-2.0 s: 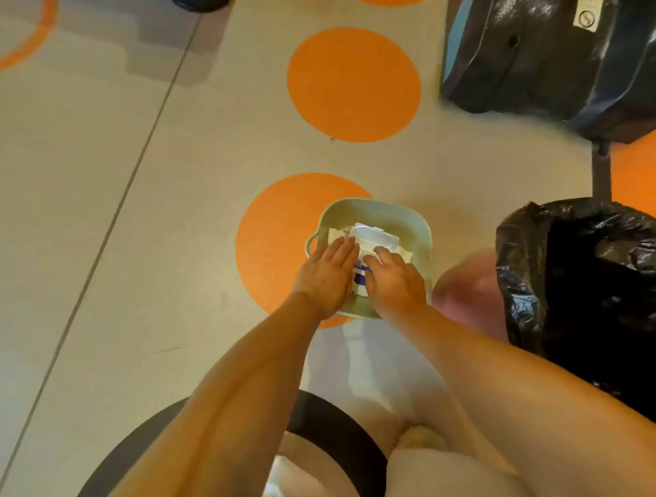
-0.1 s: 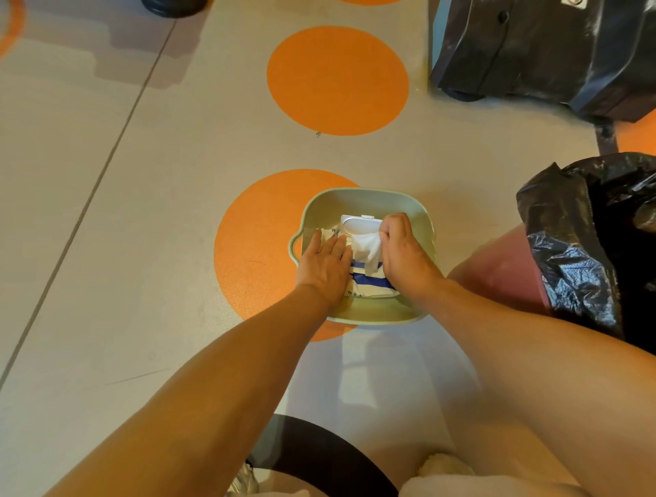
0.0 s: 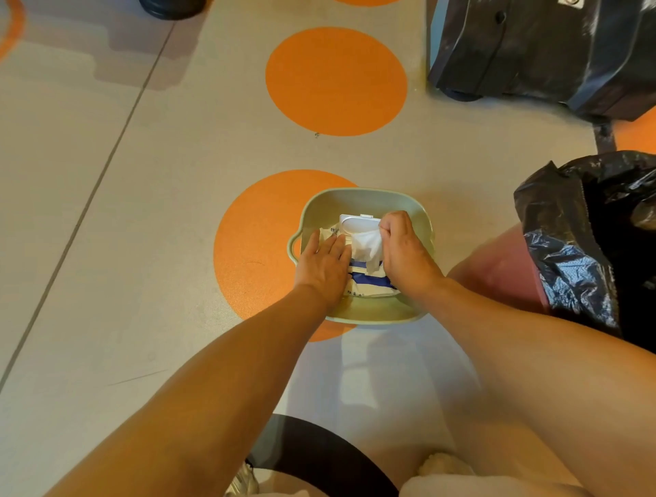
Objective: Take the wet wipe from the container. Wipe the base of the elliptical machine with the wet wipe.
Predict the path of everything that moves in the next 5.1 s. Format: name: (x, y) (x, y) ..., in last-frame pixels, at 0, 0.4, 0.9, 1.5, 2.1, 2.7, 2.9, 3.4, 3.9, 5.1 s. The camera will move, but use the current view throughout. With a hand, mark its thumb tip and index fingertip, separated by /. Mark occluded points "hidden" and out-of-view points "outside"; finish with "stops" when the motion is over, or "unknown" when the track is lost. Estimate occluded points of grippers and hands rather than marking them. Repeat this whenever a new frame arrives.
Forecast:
white wet wipe: (371, 248) (376, 226) (372, 205) hidden hidden hidden hidden hidden outside outside
left hand: (349, 270)/(348, 238) (348, 267)/(347, 233) (321, 250)/(315, 206) unknown
right hand: (386, 238)/(382, 231) (397, 198)/(394, 199) (397, 196)/(397, 199) unknown

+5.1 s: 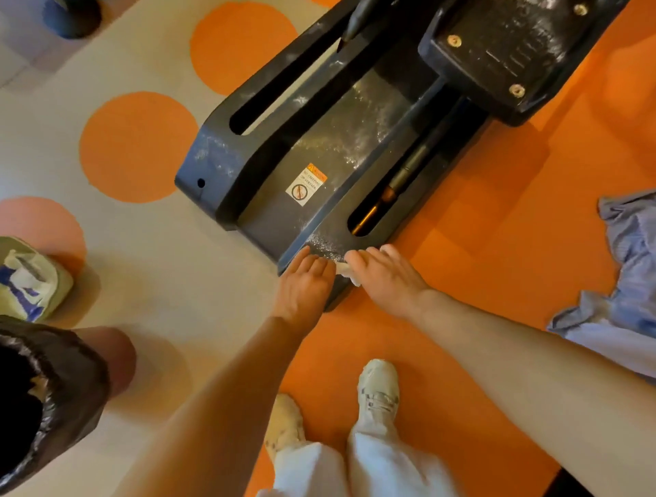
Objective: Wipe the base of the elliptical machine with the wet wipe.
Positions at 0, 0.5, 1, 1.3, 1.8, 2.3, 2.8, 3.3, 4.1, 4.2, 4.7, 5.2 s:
white wet wipe: (346, 272) (324, 239) (316, 257) (316, 252) (308, 255) (312, 238) (314, 240) (314, 255) (322, 229) (323, 241) (331, 242) (351, 221)
left hand: (321, 282)/(325, 269) (306, 250)/(308, 233) (300, 257)/(310, 241) (315, 282)/(297, 250) (321, 297)/(291, 256) (320, 299)/(289, 256) (324, 289)/(295, 250) (325, 283)/(299, 246) (324, 285)/(302, 246) stops
right hand: (362, 270)/(356, 269) (332, 226)/(333, 227) (321, 259)/(311, 244) (320, 271)/(314, 241) (307, 277)/(305, 243) (316, 256)/(311, 228) (317, 259)/(312, 230) (321, 273)/(310, 246) (324, 248)/(319, 217) (327, 262)/(317, 232) (336, 262)/(327, 231) (353, 239)/(350, 207)

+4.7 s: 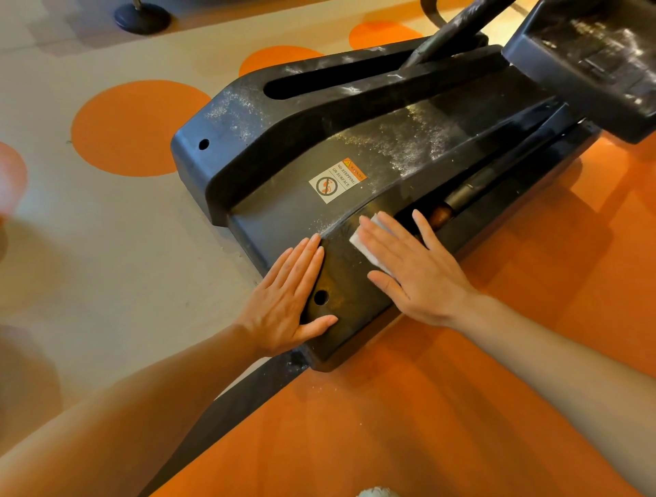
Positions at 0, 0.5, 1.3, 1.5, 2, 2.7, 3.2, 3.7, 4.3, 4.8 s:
white wet wipe: (365, 240) (401, 216) (437, 220) (468, 200) (480, 198) (479, 197) (496, 185) (509, 183) (459, 208) (399, 180)
right hand: (369, 270)/(361, 227) (403, 239)/(400, 202) (442, 241)/(433, 207) (466, 211)/(467, 188) (468, 206)/(481, 186) (456, 206)/(475, 186) (468, 189)/(492, 176) (487, 184)/(507, 173) (476, 218)/(457, 200) (413, 184)/(403, 167)

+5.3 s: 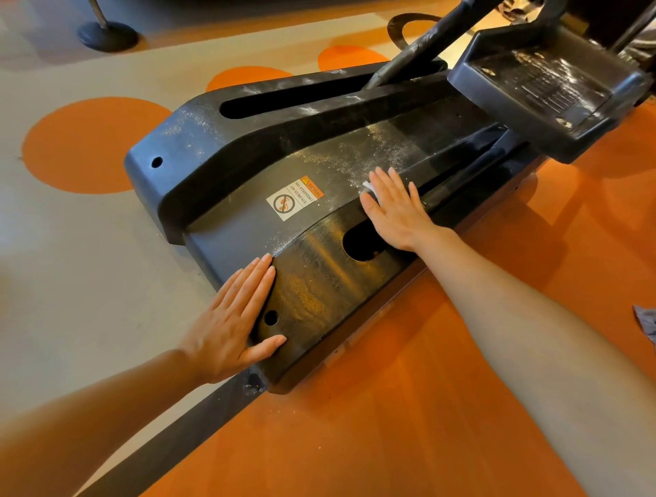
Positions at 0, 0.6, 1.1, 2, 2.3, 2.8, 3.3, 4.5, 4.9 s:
white wet wipe: (370, 187) (386, 179) (410, 168) (419, 162) (394, 176) (344, 204) (305, 235) (308, 251) (265, 205)
left hand: (285, 332)/(274, 269) (286, 331)/(275, 269) (286, 329)/(276, 266) (286, 330)/(275, 266) (286, 330)/(275, 267) (287, 329)/(277, 266) (286, 328)/(268, 261) (274, 288)/(256, 230) (240, 249)/(221, 215)
right hand: (364, 196)/(371, 173) (377, 191)/(391, 166) (395, 172)/(412, 161) (406, 169)/(420, 156) (388, 189)/(393, 165) (345, 224)/(342, 191) (319, 247)/(302, 219) (330, 255)/(303, 241) (283, 207)/(261, 193)

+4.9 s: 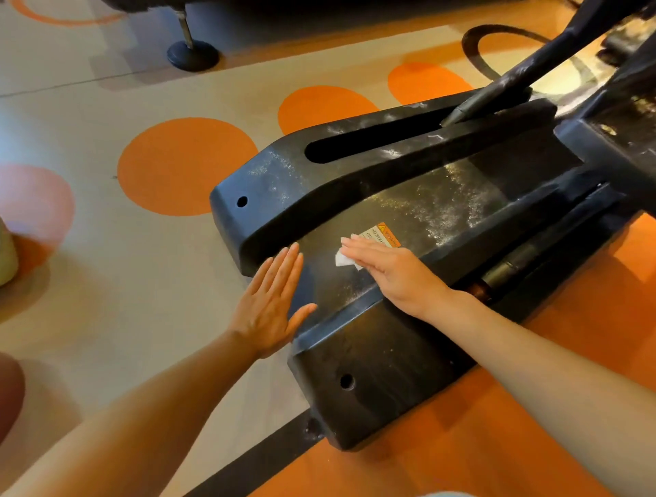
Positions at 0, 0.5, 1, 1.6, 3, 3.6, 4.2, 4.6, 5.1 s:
white wet wipe: (344, 258) (300, 250) (284, 248) (300, 244) (333, 294) (338, 302) (347, 293) (340, 305) (357, 290)
left hand: (315, 299)/(297, 258) (311, 304)/(288, 268) (309, 302)/(277, 261) stops
right hand: (363, 262)/(342, 245) (311, 260)/(292, 245) (298, 276)/(275, 251) (320, 263)/(296, 245) (345, 291)/(328, 297) (340, 304)/(327, 301) (322, 347)/(331, 299) (323, 324)/(339, 305) (337, 316)/(349, 288)

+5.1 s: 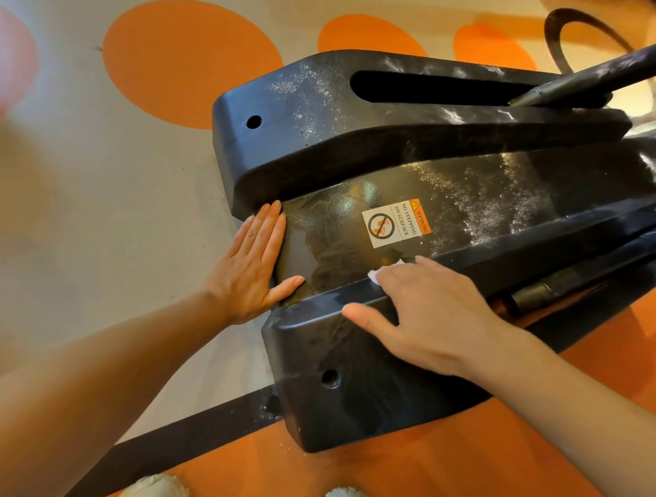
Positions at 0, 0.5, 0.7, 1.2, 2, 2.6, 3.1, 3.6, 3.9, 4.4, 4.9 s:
white wet wipe: (376, 275) (413, 263) (360, 288) (391, 276) (467, 246) (473, 235) (482, 228) (484, 217) (506, 226) (498, 232) (508, 232)
left hand: (303, 272)/(284, 214) (303, 272)/(283, 215) (303, 273)/(285, 215) (302, 274)/(286, 213) (307, 272)/(297, 211) stops
right hand: (347, 302)/(362, 268) (384, 282)/(400, 259) (343, 311)/(350, 283) (385, 299)/(377, 271) (472, 253)/(457, 247) (476, 238)/(461, 244) (480, 226)/(466, 237) (431, 228)/(473, 210) (427, 208)/(485, 209) (430, 179)/(486, 209) (452, 178)/(498, 210)

